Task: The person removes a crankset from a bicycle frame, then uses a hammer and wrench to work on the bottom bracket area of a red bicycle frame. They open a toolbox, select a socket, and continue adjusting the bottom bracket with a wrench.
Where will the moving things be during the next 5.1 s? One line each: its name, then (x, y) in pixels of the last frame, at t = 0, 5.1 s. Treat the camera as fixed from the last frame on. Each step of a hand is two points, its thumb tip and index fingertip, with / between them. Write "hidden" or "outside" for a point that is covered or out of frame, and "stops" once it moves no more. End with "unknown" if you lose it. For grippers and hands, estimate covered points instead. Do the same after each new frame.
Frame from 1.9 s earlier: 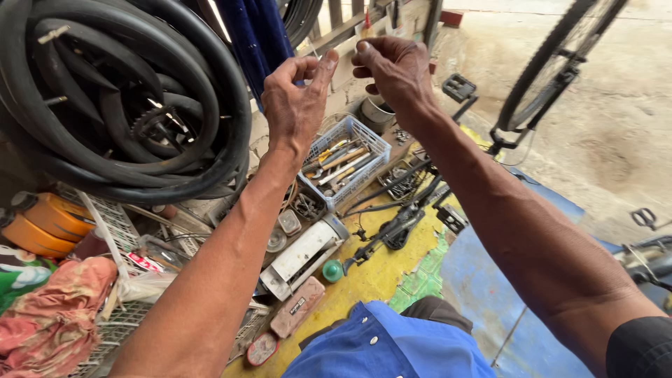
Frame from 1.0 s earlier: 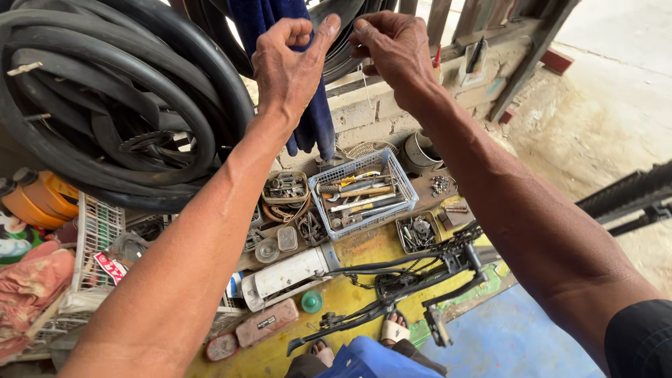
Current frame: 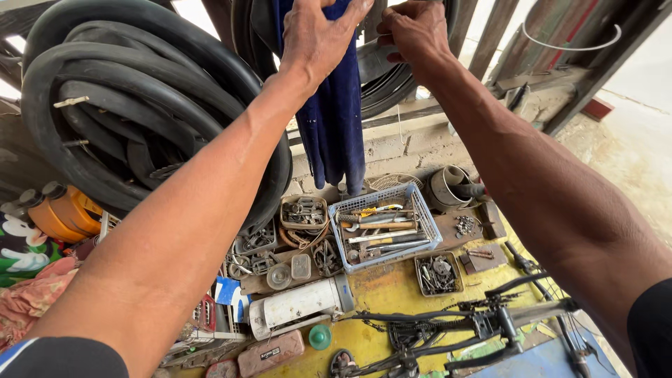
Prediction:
dark blue velvet cloth: (328, 100) (293, 57)
right hand: (382, 3)/(381, 11) outside

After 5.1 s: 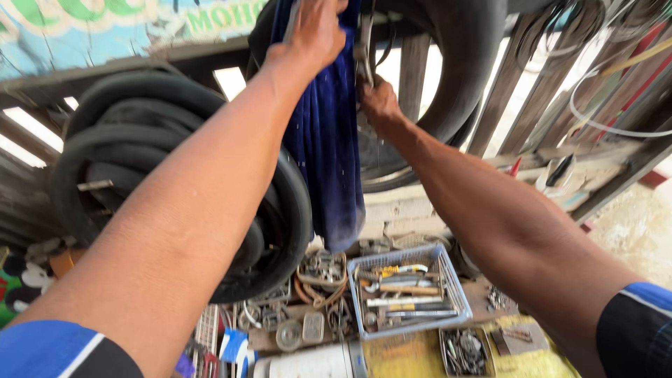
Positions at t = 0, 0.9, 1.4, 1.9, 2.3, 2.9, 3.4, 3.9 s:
silver crankset with chainring: hidden (372, 111) (379, 92) (387, 79) (396, 79) (405, 58) (409, 32) outside
single metal crank arm: (364, 65) (379, 56) (392, 25) (400, 5) (411, 4) outside outside hidden
dark blue velvet cloth: (323, 131) (328, 131) (333, 131) (344, 137) (338, 136) (335, 128) (337, 126) (337, 133)
left hand: (330, 24)/outside (330, 20)/outside (337, 16)/outside (337, 20)/outside (341, 55)/outside (348, 46)/outside (366, 12)/outside (367, 17)/outside
right hand: (352, 67)/(350, 76) (368, 58)/(364, 84) (379, 27)/(373, 59) (385, 15)/(385, 52) (392, 11)/(397, 48) outside/(397, 14) outside outside

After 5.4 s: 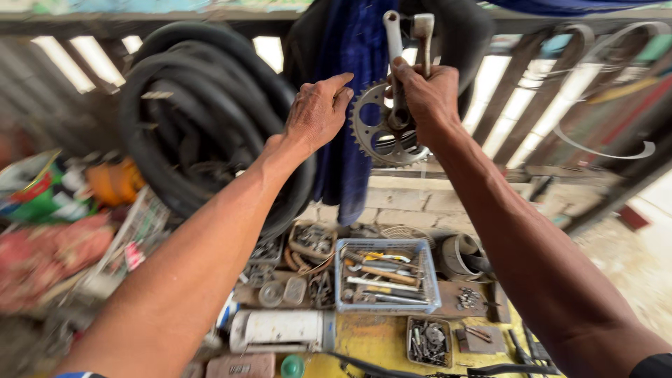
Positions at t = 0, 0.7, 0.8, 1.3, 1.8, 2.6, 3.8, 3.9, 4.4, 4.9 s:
silver crankset with chainring: (391, 121) (181, 224) (134, 257) outside outside outside outside outside outside outside
single metal crank arm: (425, 55) (178, 127) (122, 156) outside outside outside outside outside outside outside
left hand: (349, 89)/(348, 74) (108, 164)/(143, 178) (50, 195)/(92, 204) outside outside outside outside outside outside outside
right hand: (396, 60)/(392, 76) (143, 144)/(158, 164) (85, 175)/(106, 194) outside outside outside outside outside outside outside

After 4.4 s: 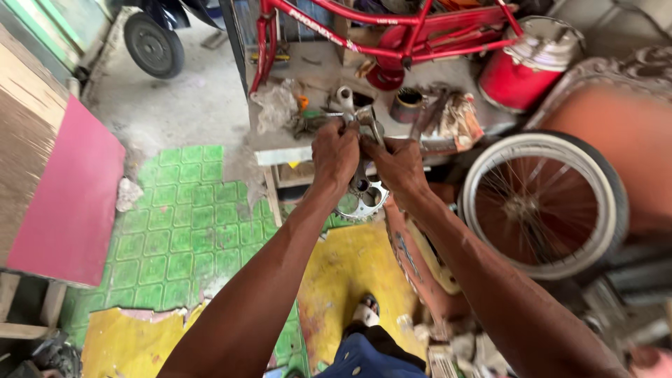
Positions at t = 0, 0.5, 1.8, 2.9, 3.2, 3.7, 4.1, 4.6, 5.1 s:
silver crankset with chainring: (360, 189) (374, 102) (311, 64) (337, 57) stops
single metal crank arm: (375, 133) (387, 98) (388, 74) (403, 108) (404, 111) (407, 112) (420, 86) (421, 80) (424, 72)
left hand: (353, 126)/(351, 132) (342, 85)/(343, 97) (320, 78)/(320, 83) (348, 96)/(340, 87) (374, 104)/(371, 97) (388, 109)/(383, 101) (404, 91)/(400, 84) (410, 80)/(403, 76) (410, 75)/(407, 74)
right hand: (365, 140)/(366, 158) (378, 104)/(382, 118) (378, 69)/(386, 83) (404, 109)/(406, 110) (406, 112)/(409, 112) (409, 111)/(410, 110) (417, 87)/(421, 88) (429, 82)/(435, 79) (422, 76)/(426, 79)

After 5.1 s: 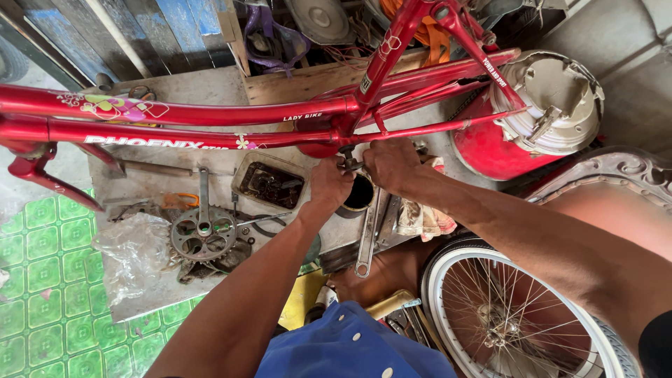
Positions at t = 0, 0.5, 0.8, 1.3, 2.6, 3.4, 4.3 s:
single metal crank arm: (373, 161) (372, 151) (378, 152) (387, 164) (381, 158) (388, 155) (382, 156)
left hand: (352, 169)/(348, 160) (355, 170)/(341, 148) (363, 170)/(355, 152) (362, 167)/(360, 164) (330, 145)/(334, 126) (344, 142)/(341, 123) (348, 88)/(341, 91)
right hand: (371, 166)/(376, 168) (370, 161)/(374, 163) (369, 163)/(369, 164) (375, 184)/(370, 171) (344, 167)/(354, 167) stops

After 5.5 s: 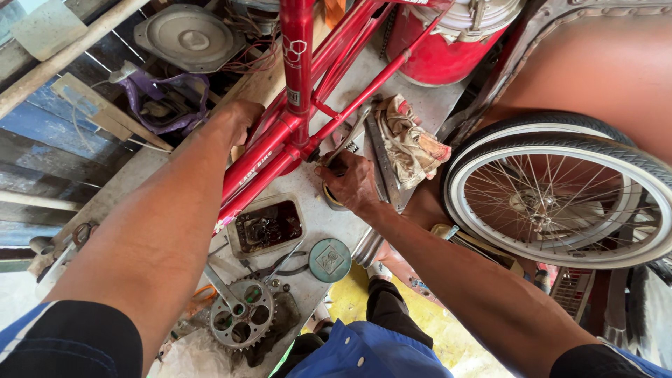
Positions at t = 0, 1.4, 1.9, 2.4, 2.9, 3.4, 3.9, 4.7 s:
single metal crank arm: (349, 136) (358, 134) (327, 166) stops
round grease can: (335, 193) (335, 193) (335, 193) (347, 197) (347, 216) stops
round green lid: (330, 259) (330, 259) (330, 259) (330, 259) (330, 259) (330, 259) (322, 272) (340, 206)
left hand: (276, 106)/(273, 117) (252, 83)/(245, 92) (286, 137)/(272, 126) (331, 205)/(320, 194) (354, 236)/(331, 214) (330, 281)/(312, 267) (318, 284)/(303, 269) (334, 214)/(328, 218)
right hand: (320, 170)/(328, 163) (349, 135)/(346, 146) (349, 155)/(353, 159) (347, 210)/(356, 165) (356, 232)/(345, 189) (330, 259)/(321, 224) (328, 286)/(318, 251) (346, 229)/(340, 187)

